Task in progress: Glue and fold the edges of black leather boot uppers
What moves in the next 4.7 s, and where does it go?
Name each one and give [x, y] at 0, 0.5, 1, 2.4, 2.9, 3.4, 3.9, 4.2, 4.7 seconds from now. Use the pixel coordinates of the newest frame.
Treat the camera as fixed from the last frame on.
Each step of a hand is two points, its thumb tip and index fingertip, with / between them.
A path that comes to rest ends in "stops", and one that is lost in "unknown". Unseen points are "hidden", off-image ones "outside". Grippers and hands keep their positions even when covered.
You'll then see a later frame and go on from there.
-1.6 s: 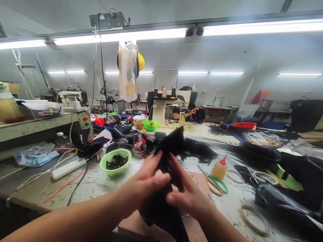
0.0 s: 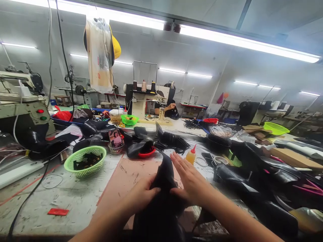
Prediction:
black leather boot upper: [161, 205] [152, 197] [147, 204] [153, 215] [151, 219] [149, 218] [151, 230] [162, 229] [167, 234]
left hand: [162, 192]/[170, 181] [147, 183]/[162, 173] [144, 175]/[146, 177] [149, 178]/[152, 183] [150, 178]/[154, 183] [152, 193]/[159, 177] [149, 186]/[154, 187] [151, 212]/[154, 189] [155, 203]/[159, 194]
right hand: [173, 192]/[169, 156] [175, 157]/[169, 154] [161, 192]/[163, 182] [160, 191]/[151, 176] [163, 196]/[155, 195] [157, 206]/[155, 208] [161, 221]/[163, 219] [161, 200]/[150, 195] [153, 195]/[153, 195]

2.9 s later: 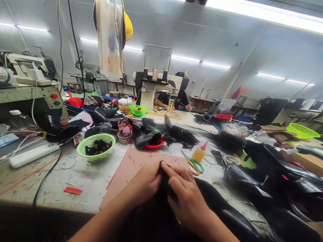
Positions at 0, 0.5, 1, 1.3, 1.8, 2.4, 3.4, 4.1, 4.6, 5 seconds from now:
black leather boot upper: [161, 214] [160, 212] [162, 226] [173, 226] [178, 231] [179, 230] [180, 231] [184, 231] [185, 232] [184, 234]
left hand: [161, 172]/[164, 177] [163, 188]/[170, 172] [160, 182]/[165, 181] [162, 207]/[165, 183] [166, 199]/[169, 189] [164, 201]/[169, 186] [166, 190]/[174, 185] [172, 194]/[175, 198] [171, 193]/[180, 192] [176, 195]/[180, 197]
right hand: [175, 192]/[167, 190] [168, 201]/[166, 203] [173, 218]/[175, 217] [173, 197]/[161, 190] [164, 189]/[164, 190] [163, 188]/[165, 189] [179, 187]/[176, 190] [181, 191]/[184, 191] [179, 185]/[181, 191] [180, 188]/[181, 193]

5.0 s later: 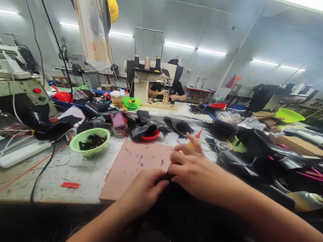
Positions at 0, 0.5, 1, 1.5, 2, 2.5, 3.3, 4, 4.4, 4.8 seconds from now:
black leather boot upper: [177, 214] [188, 211] [187, 211] [184, 211] [184, 210] [182, 204] stops
left hand: [169, 181]/[174, 182] [172, 182]/[178, 176] [172, 183]/[177, 174] [178, 176]/[180, 172] [178, 175]/[178, 174] [174, 175]/[178, 174] [173, 174]/[176, 172] [175, 174]/[177, 170] stops
right hand: [173, 174]/[173, 178] [180, 171]/[180, 175] [177, 167]/[180, 174] [177, 166]/[175, 173] [180, 169]/[176, 173] [180, 168]/[172, 151] [177, 163]/[174, 160] [174, 163]/[173, 160] [174, 165]/[173, 161] [173, 167]/[174, 163]

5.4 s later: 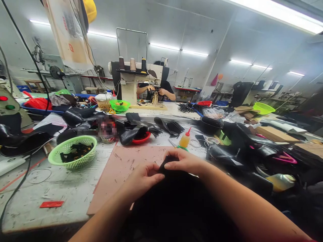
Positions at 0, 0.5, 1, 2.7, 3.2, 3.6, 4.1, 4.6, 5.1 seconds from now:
black leather boot upper: [174, 205] [174, 205] [175, 201] [193, 187] [150, 195] [143, 200] [142, 198] [150, 195] [151, 198]
left hand: [168, 175]/[164, 176] [166, 176]/[162, 179] [167, 171]/[162, 178] [117, 205]/[132, 201] [146, 178]/[151, 165] [143, 166]/[150, 157] [143, 163]/[148, 158] [141, 161]/[145, 161] [143, 162]/[141, 162]
right hand: [164, 168]/[166, 165] [163, 168]/[165, 166] [164, 165]/[165, 163] [191, 151]/[194, 158] [152, 170]/[165, 178] [150, 176]/[161, 186] [149, 175]/[159, 187] [152, 163]/[158, 177] [152, 162]/[155, 167]

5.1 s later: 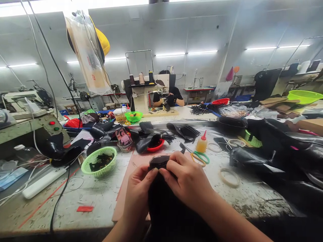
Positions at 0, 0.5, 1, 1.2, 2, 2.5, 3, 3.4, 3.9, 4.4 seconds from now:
black leather boot upper: [167, 205] [171, 203] [167, 198] [173, 198] [168, 200] [169, 200] [177, 199] stops
left hand: [156, 170]/[155, 169] [156, 166]/[154, 165] [166, 171]/[165, 169] [163, 168]/[162, 164] [165, 178]/[158, 180] [166, 177]/[176, 173] [174, 173]/[173, 174] [174, 172]/[176, 171] [177, 174]/[184, 169] [176, 173]/[183, 172]
right hand: [164, 169]/[168, 174] [173, 169]/[177, 175] [171, 166]/[176, 171] [175, 164]/[179, 164] [171, 171]/[176, 171] [174, 168]/[181, 170] [185, 164]/[189, 169] [187, 163]/[189, 169] [182, 169]/[191, 172] [182, 163]/[190, 169]

